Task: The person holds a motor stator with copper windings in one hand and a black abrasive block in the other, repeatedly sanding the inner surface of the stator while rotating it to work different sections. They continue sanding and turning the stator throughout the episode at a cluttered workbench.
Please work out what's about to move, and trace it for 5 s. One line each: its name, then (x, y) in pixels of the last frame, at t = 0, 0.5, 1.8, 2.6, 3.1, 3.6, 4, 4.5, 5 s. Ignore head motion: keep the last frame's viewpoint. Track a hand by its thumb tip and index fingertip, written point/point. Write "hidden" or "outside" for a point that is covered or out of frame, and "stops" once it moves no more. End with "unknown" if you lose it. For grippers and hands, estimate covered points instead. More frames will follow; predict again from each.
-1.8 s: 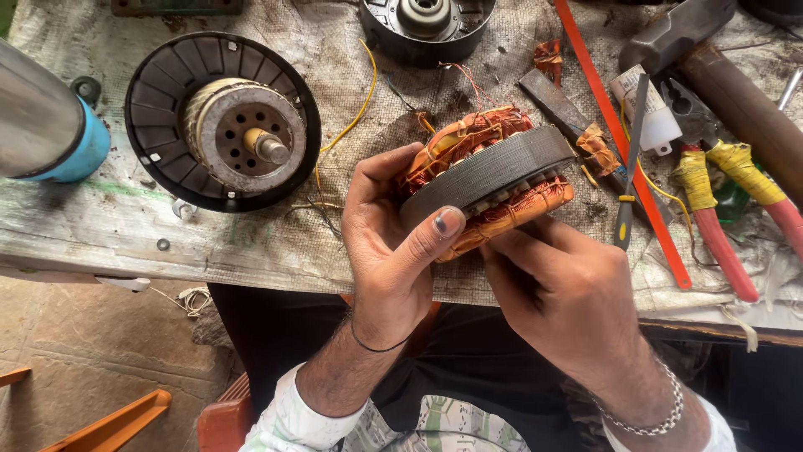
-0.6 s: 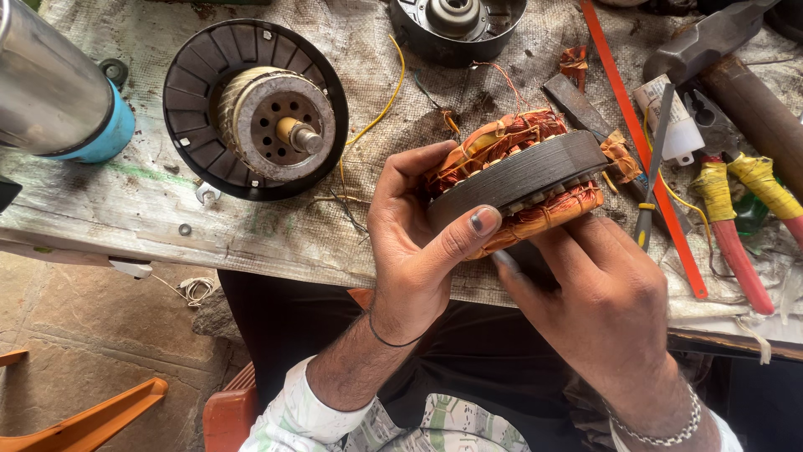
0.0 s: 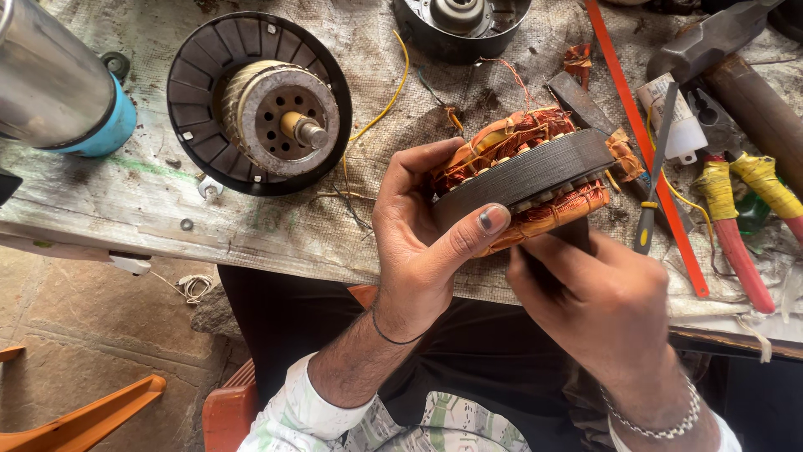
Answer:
black abrasive block: (565, 245) (547, 261) (536, 262) (531, 266) (521, 263) (523, 261) (525, 263) (523, 255) (534, 252)
left hand: (496, 213)/(461, 155) (497, 214)/(460, 155) (505, 222)/(468, 161) (509, 223)/(470, 160) (506, 219)/(469, 150) (508, 222)/(472, 152) (507, 221)/(470, 151) (505, 215)/(468, 147) (592, 246)/(523, 89)
right hand: (515, 256)/(526, 232) (514, 271)/(555, 226) (501, 260)/(517, 248) (500, 261)/(518, 244) (496, 260)/(519, 255) (498, 258)/(516, 253) (496, 255)/(518, 259) (499, 251)/(511, 238) (497, 275)/(503, 244)

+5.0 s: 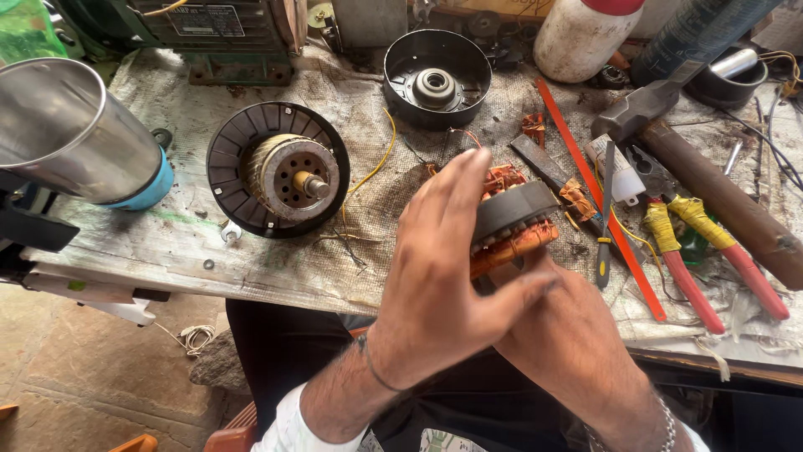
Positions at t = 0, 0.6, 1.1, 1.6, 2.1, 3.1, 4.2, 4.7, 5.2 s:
motor stator with copper windings: (499, 221) (505, 204) (504, 211) (509, 213) (510, 214) (510, 214) (513, 205) stops
black abrasive block: (509, 285) (520, 281) (518, 286) (527, 284) (519, 286) (524, 272) (523, 266) (514, 279) (504, 275)
left hand: (545, 272)/(473, 152) (526, 254)/(442, 134) (510, 268)/(441, 153) (524, 274)/(469, 166) (522, 276)/(470, 166) (522, 268)/(463, 168) (488, 241)/(457, 165) (484, 236)/(450, 163) (484, 235)/(459, 165)
right hand: (477, 306)/(481, 278) (493, 280)/(519, 262) (489, 285)/(512, 260) (496, 290)/(526, 270) (489, 283)/(515, 270) (491, 284)/(518, 264) (501, 278)/(516, 274) (494, 283)/(512, 273) (491, 272)/(520, 288)

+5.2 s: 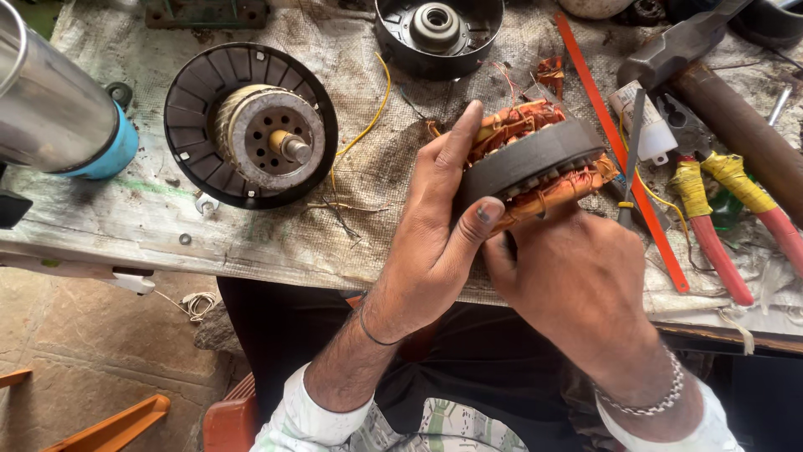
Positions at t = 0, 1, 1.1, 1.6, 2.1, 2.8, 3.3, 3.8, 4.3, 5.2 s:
black abrasive block: (512, 245) (519, 246) (530, 252) (531, 243) (533, 227) (514, 246) (518, 247) (513, 251) (515, 251) (508, 249)
left hand: (493, 204)/(465, 120) (474, 253)/(465, 113) (477, 249)/(472, 116) (482, 250)/(475, 117) (481, 250)/(476, 117) (473, 246)/(464, 119) (471, 245)/(464, 121) (472, 245)/(463, 120) (476, 245)/(465, 121) (478, 245)/(460, 120)
right hand: (497, 242)/(529, 258) (501, 239)/(526, 243) (507, 247)/(532, 248) (507, 249)/(524, 244) (507, 251)/(523, 252) (501, 250)/(525, 251) (502, 247)/(519, 244) (496, 245)/(508, 236) (495, 249)/(511, 240) (498, 250)/(515, 250)

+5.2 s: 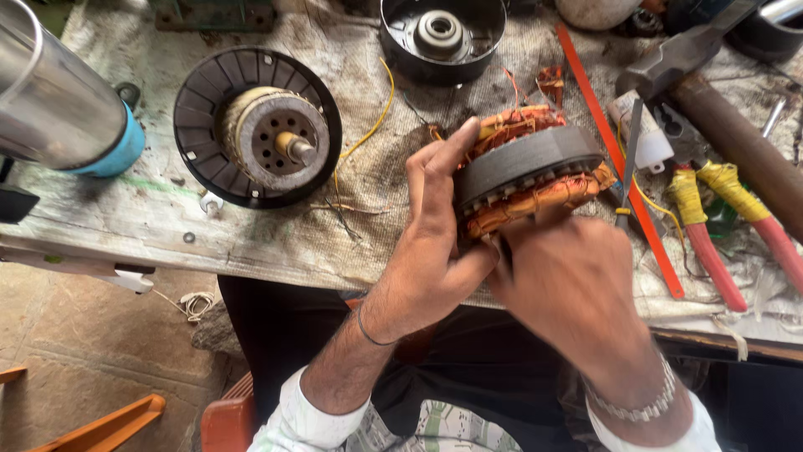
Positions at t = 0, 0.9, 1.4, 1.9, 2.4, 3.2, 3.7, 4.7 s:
black abrasive block: (507, 254) (526, 238) (526, 236) (526, 238) (531, 242) (536, 235) (520, 260) (520, 256)
left hand: (478, 249)/(463, 126) (477, 248)/(465, 129) (475, 251)/(465, 131) (476, 251)/(466, 131) (480, 250)/(469, 132) (481, 242)/(467, 140) (486, 252)/(482, 149) (487, 255)/(489, 151)
right hand: (497, 254)/(514, 254) (493, 258)/(513, 255) (496, 256)/(511, 253) (494, 258)/(515, 257) (501, 272)/(507, 242) (503, 260)/(523, 250) (498, 253)/(513, 242) (511, 256)/(517, 241)

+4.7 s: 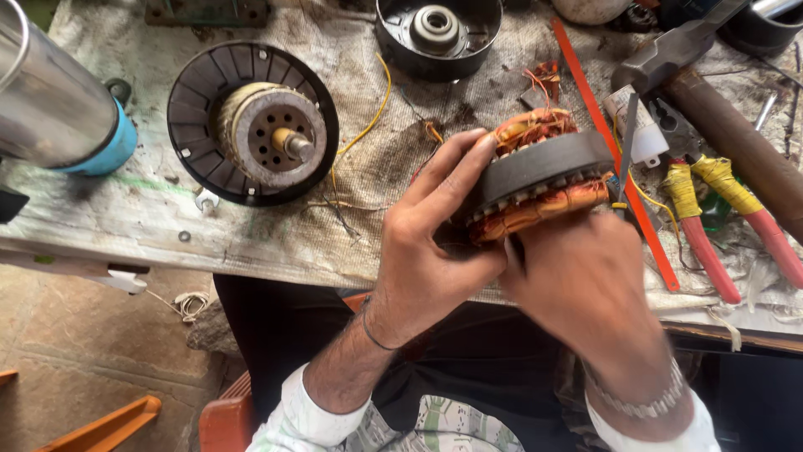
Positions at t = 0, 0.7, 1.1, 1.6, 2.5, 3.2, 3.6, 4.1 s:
black abrasive block: (518, 251) (522, 251) (519, 251) (536, 230) hidden hidden (536, 230) (535, 230)
right hand: (509, 251)/(515, 236) (504, 249)/(525, 253) (504, 244)/(518, 247) (503, 246)/(520, 257) (524, 252)/(527, 259) (524, 250)/(527, 252) (510, 248)/(520, 253) (509, 250)/(523, 258)

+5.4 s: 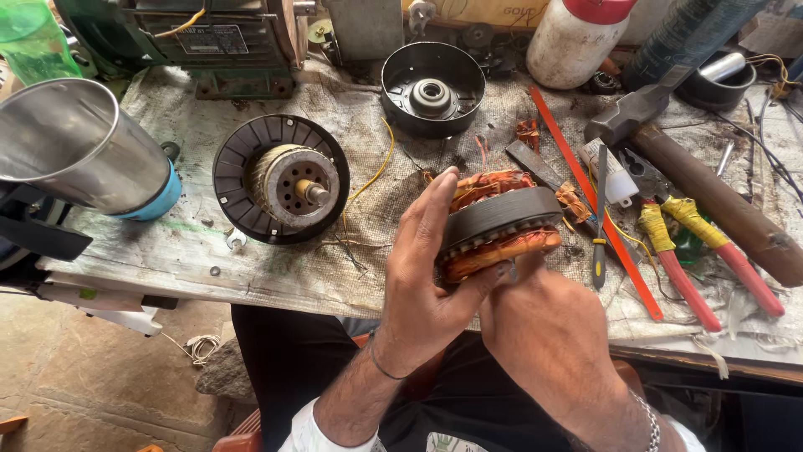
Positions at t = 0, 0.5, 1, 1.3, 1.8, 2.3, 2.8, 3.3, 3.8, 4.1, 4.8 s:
motor stator with copper windings: (499, 225) (480, 220) (467, 227) (482, 215) (495, 221) (496, 219) (507, 223) (506, 220) (504, 217) stops
black abrasive block: hidden (504, 296) (503, 297) (522, 285) (504, 294) (507, 278) (509, 291) (513, 287) (518, 288) (514, 284) (515, 281)
left hand: (500, 266)/(451, 175) (476, 270)/(420, 177) (447, 273)/(408, 186) (462, 267)/(414, 210) (465, 279)/(430, 184) (478, 282)/(438, 182) (492, 291)/(451, 186) (494, 292)/(452, 185) (491, 290)/(456, 179) (490, 288)/(449, 176) (492, 275)/(447, 180)
right hand: (493, 293)/(508, 298) (476, 319)/(489, 278) (487, 324)/(487, 275) (503, 319)/(503, 262) (484, 297)/(501, 275) (479, 291)/(502, 288) (494, 288)/(507, 287) (495, 279)/(504, 278) (491, 278)/(510, 283) (495, 284)/(517, 288) (493, 280)/(505, 278)

